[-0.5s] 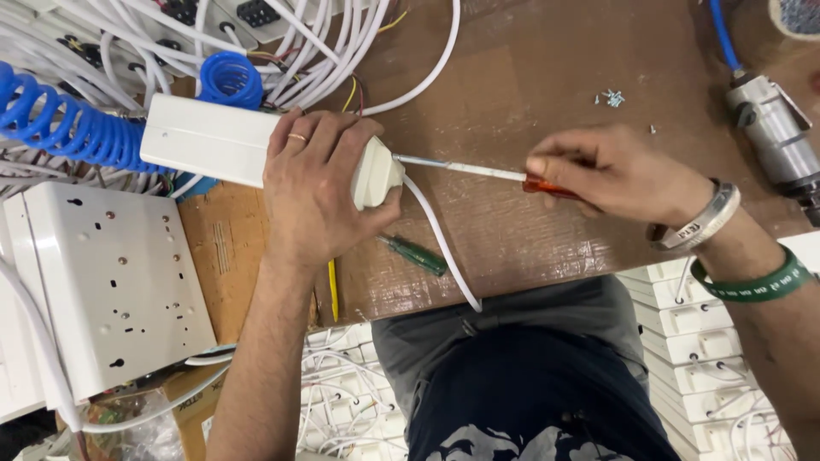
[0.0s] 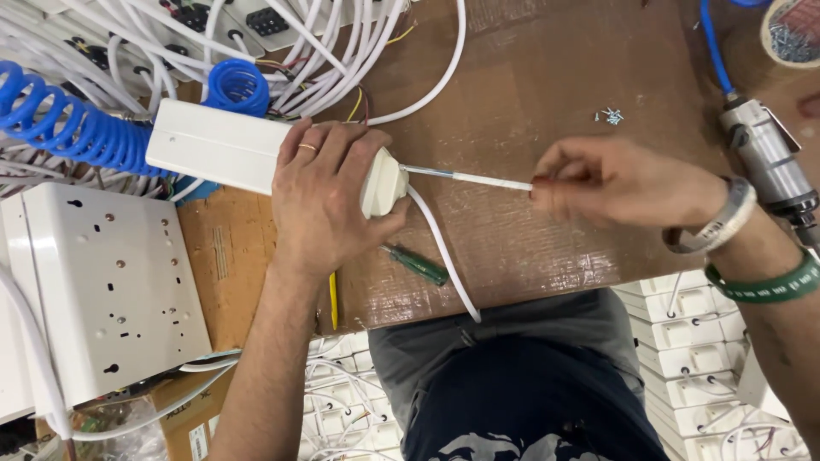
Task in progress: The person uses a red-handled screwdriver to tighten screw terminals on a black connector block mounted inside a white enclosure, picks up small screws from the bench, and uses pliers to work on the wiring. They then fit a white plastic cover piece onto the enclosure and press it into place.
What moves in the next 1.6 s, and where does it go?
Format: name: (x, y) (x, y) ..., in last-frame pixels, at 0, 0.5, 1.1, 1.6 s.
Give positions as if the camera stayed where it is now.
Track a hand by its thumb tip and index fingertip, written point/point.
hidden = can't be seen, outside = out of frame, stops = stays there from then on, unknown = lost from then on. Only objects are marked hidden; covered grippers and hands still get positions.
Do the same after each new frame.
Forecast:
right hand: (549, 193)/(546, 197) (549, 220)/(553, 188) (544, 191)/(545, 202) (542, 198)/(534, 206)

